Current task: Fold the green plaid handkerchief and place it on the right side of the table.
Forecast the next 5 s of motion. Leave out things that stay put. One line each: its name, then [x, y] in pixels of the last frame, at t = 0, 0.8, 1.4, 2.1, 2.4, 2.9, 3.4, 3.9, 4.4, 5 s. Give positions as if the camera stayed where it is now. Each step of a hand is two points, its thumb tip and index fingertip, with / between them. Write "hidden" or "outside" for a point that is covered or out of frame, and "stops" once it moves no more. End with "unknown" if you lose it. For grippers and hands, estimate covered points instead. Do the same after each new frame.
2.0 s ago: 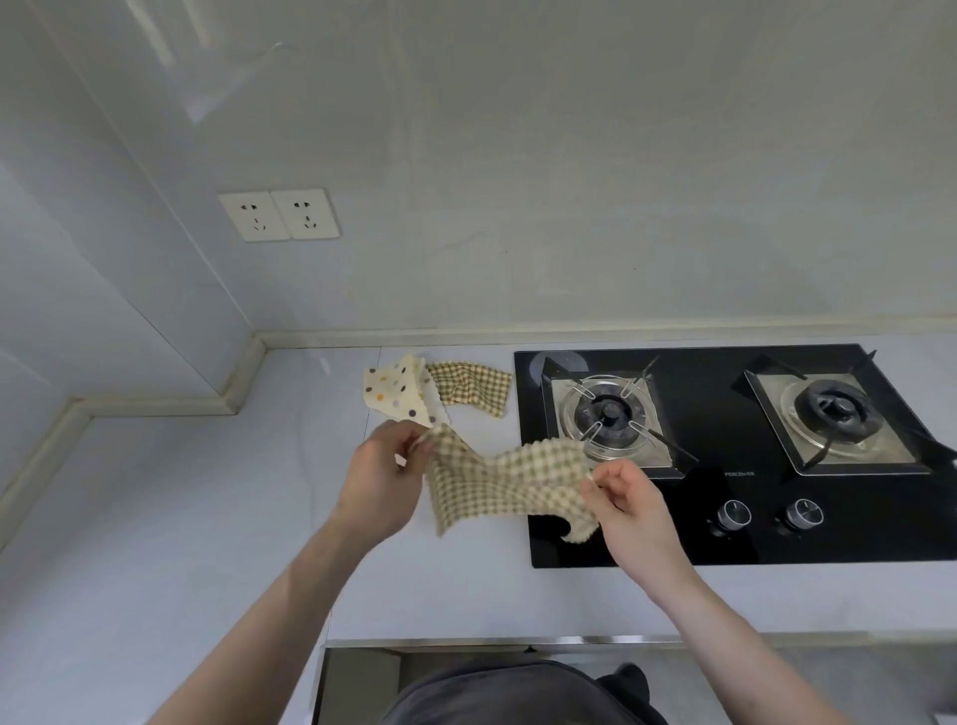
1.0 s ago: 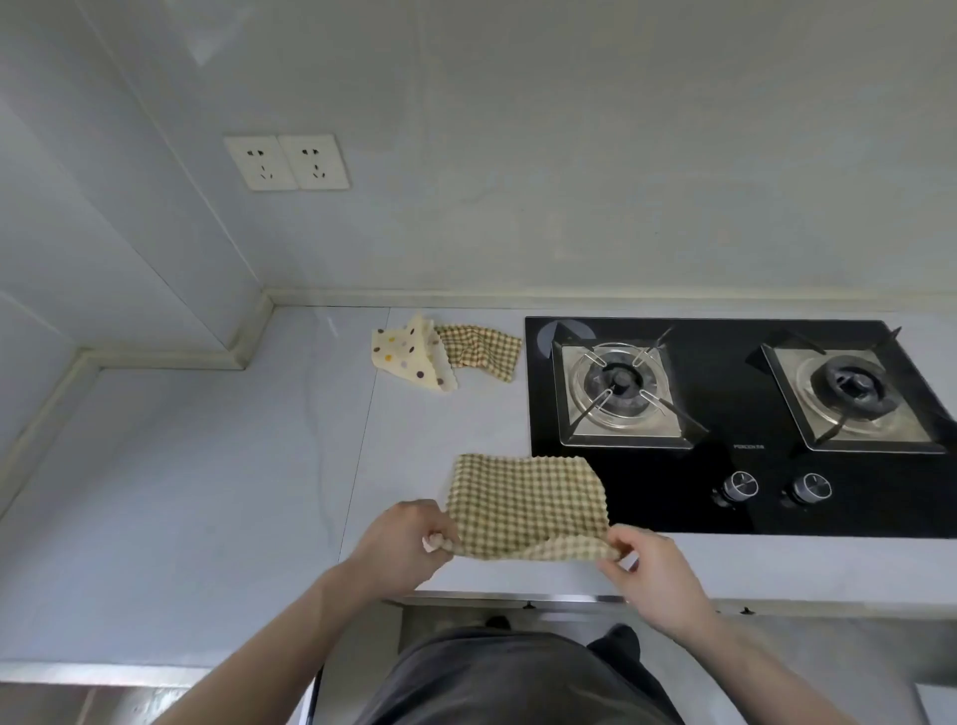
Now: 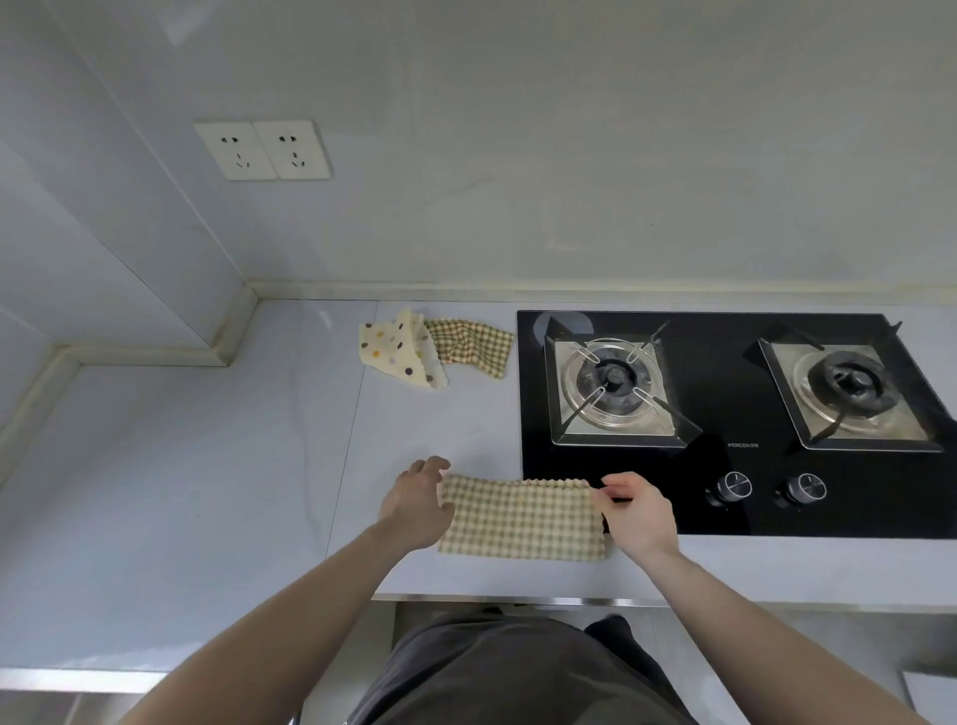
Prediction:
green plaid handkerchief: [522, 519] [515, 526] [488, 526] [507, 527] [503, 530] [491, 541] [497, 541] [506, 549] [590, 527] outside
left hand: [448, 502]/[450, 466] [454, 576]/[466, 539] [457, 562]/[469, 543] [495, 517]/[483, 470] [484, 519]/[493, 507] [476, 529]/[479, 521] [470, 542]/[483, 516] [489, 538]/[484, 523] [555, 523]/[555, 522] [899, 563]/[869, 562]
right hand: [591, 490]/[600, 482] [574, 528]/[586, 530] [502, 519]/[508, 515] [563, 549]/[559, 542] [552, 545]/[560, 523] [529, 536]/[529, 526] [525, 552]/[515, 523] [536, 579]/[520, 549] [598, 535]/[614, 510] [950, 592]/[935, 584]

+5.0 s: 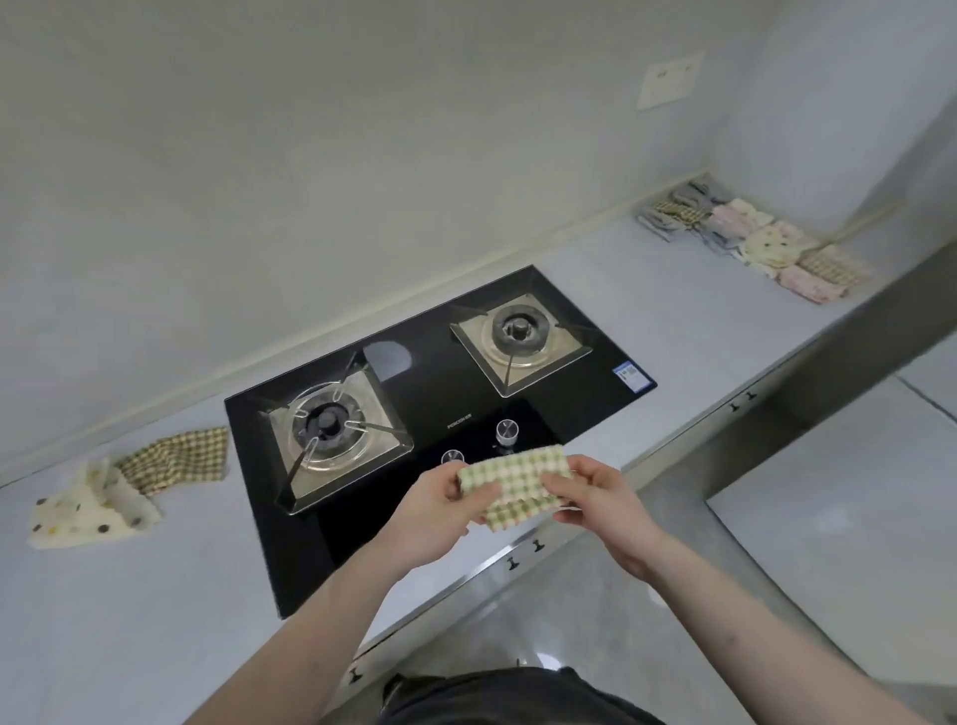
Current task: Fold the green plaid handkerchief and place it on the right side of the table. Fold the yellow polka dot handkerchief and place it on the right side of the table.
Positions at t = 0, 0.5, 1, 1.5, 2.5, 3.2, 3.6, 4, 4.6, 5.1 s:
green plaid handkerchief: [516, 486] [725, 383] [750, 280] [751, 253] [728, 217] [747, 211] hidden hidden hidden hidden
left hand: [498, 480]/[490, 488] [642, 384]/[637, 393] [681, 296]/[660, 320] [645, 266]/[639, 291] [674, 254]/[675, 270] [643, 341]/[640, 346] [565, 515]/[562, 521] [473, 634]/[464, 634] [282, 618]/[260, 613] [175, 542]/[145, 525]
right hand: [542, 479]/[540, 476] [703, 408]/[702, 415] [737, 334]/[739, 345] [752, 298]/[748, 306] [706, 260]/[710, 278] [642, 320]/[638, 323] [579, 435]/[558, 429] [489, 515]/[462, 508] [301, 520]/[279, 509] [234, 492]/[223, 474]

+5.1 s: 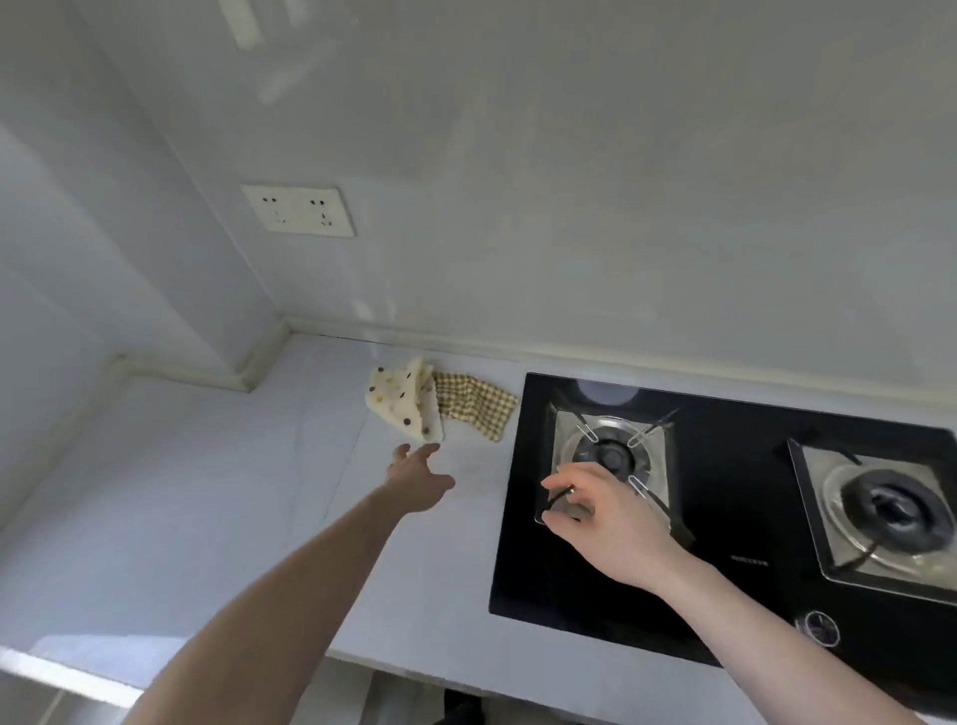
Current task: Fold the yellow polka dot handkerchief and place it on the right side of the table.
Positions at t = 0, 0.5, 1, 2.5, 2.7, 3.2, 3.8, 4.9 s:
yellow polka dot handkerchief: [405, 398] [399, 396] [410, 568] [360, 588] [354, 589] [384, 521] [393, 610] [407, 580]
left hand: [449, 481]/[433, 446] [411, 415]/[399, 405] [391, 531]/[394, 543] [314, 522]/[313, 539] [314, 528]/[310, 544] [277, 477]/[290, 469] [310, 620]/[316, 623] [337, 570]/[330, 556]
right hand: [546, 513]/[542, 486] [533, 537]/[532, 509] [490, 581]/[490, 545] [384, 667]/[398, 606] [368, 639]/[381, 636] [445, 532]/[446, 529] [462, 670]/[445, 669] [440, 587]/[475, 580]

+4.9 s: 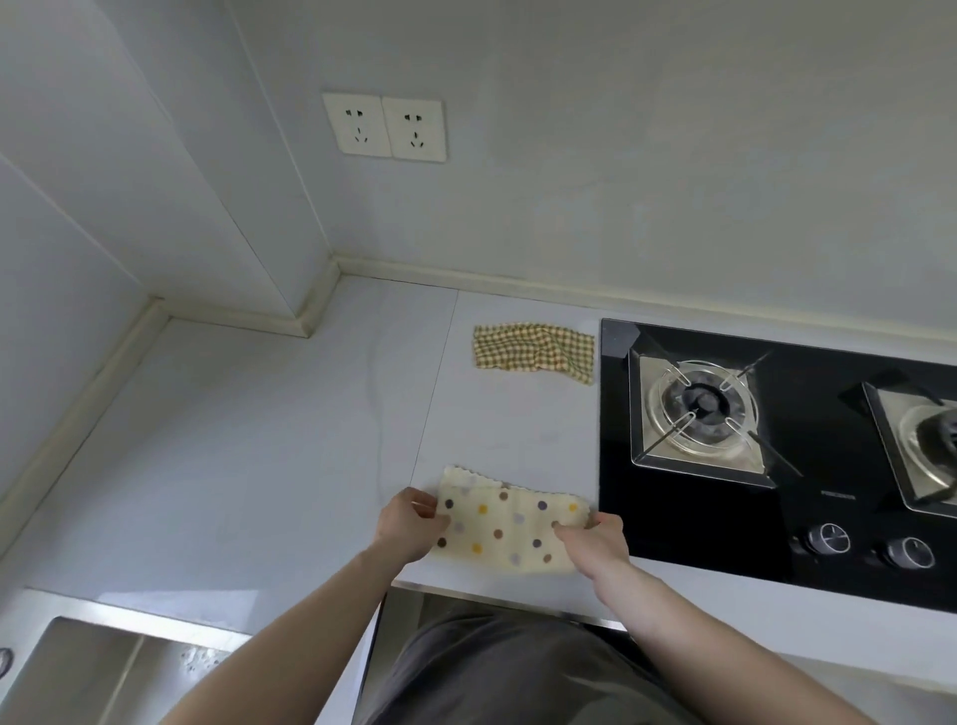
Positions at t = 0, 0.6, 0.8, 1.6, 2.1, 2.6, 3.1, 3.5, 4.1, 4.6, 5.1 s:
yellow polka dot handkerchief: [510, 523] [510, 519] [487, 524] [506, 525] [507, 539] [521, 561] [807, 662] outside outside outside outside
left hand: [445, 517]/[431, 503] [439, 506]/[432, 501] [444, 496]/[438, 490] [488, 513]/[489, 497] [474, 544]/[487, 539] [493, 547]/[493, 532] [779, 618]/[783, 617] outside outside outside outside
right hand: [555, 528]/[584, 520] [547, 505]/[551, 501] [494, 510]/[494, 497] [536, 521]/[547, 488] [538, 553]/[531, 548] [551, 579]/[551, 549] [813, 649]/[780, 619] outside outside outside outside

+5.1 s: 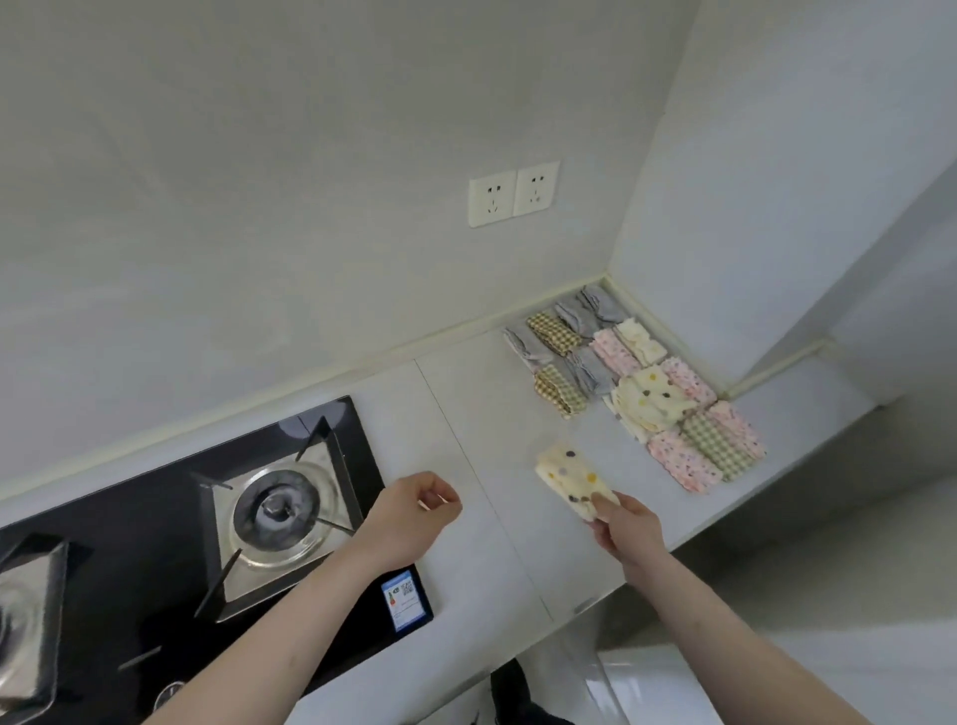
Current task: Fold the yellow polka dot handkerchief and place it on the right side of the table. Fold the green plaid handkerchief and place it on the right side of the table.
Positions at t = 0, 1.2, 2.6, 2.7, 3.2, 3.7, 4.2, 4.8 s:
yellow polka dot handkerchief: [574, 481] [604, 442] hidden hidden hidden hidden hidden hidden
left hand: [458, 501]/[457, 504] [373, 601]/[372, 597] outside outside outside outside outside outside
right hand: [595, 497]/[598, 495] [530, 510]/[526, 481] outside outside outside outside outside outside

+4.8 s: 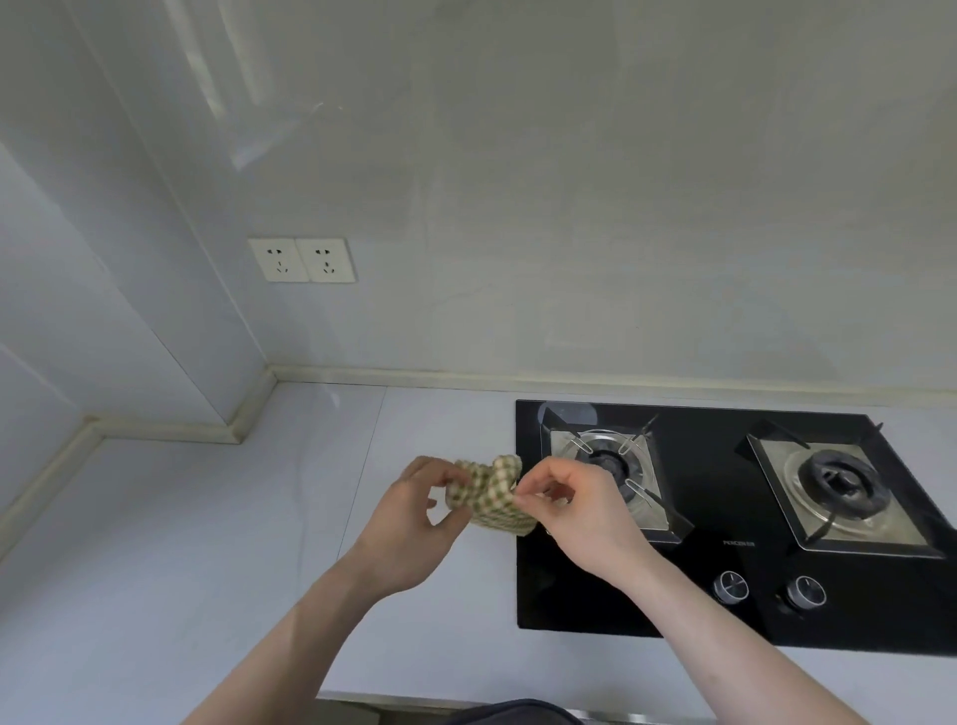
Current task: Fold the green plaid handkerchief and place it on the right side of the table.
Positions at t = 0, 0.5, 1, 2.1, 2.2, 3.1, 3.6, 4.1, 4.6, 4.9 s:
green and yellow plaid handkerchief: [492, 495] [508, 547] [491, 521] [493, 528] [489, 510] [500, 616] [498, 616] [462, 621] [462, 622] [471, 624]
left hand: [466, 504]/[473, 483] [492, 508]/[490, 500] [499, 481]/[496, 492] [425, 480]/[420, 482] [419, 497]/[413, 492] [420, 604]/[423, 591] [430, 668]/[443, 633] [407, 656]/[422, 642] [422, 607]/[417, 580] [446, 613]/[418, 607]
right hand: [516, 499]/[518, 498] [525, 496]/[521, 498] [512, 527]/[516, 491] [540, 506]/[542, 506] [548, 516]/[548, 516] [556, 584]/[549, 565] [548, 595]/[567, 591] [470, 594]/[474, 588] [471, 616]/[465, 614] [501, 608]/[499, 596]

